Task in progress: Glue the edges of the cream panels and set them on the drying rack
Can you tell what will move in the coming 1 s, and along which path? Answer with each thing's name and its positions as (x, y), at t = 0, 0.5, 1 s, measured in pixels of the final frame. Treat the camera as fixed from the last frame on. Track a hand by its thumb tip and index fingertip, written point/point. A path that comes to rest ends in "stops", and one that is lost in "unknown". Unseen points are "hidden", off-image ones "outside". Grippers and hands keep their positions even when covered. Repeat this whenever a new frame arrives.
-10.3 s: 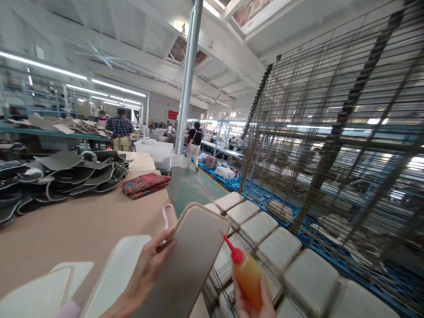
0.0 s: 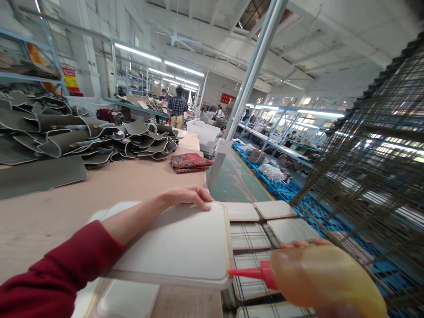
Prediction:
cream rounded rectangular panel: (169, 243) (174, 249) (177, 247)
left hand: (212, 212)/(215, 216) (209, 200)/(211, 201) (207, 193)/(204, 194)

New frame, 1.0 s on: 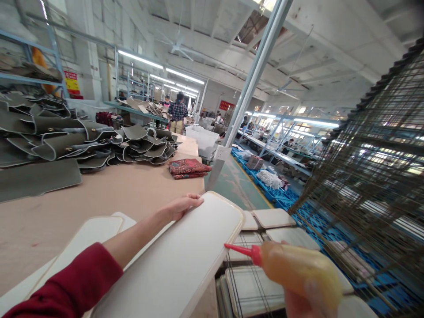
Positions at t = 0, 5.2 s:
cream rounded rectangular panel: (174, 261) (236, 230)
left hand: (207, 202)/(203, 203) (197, 245)/(207, 243)

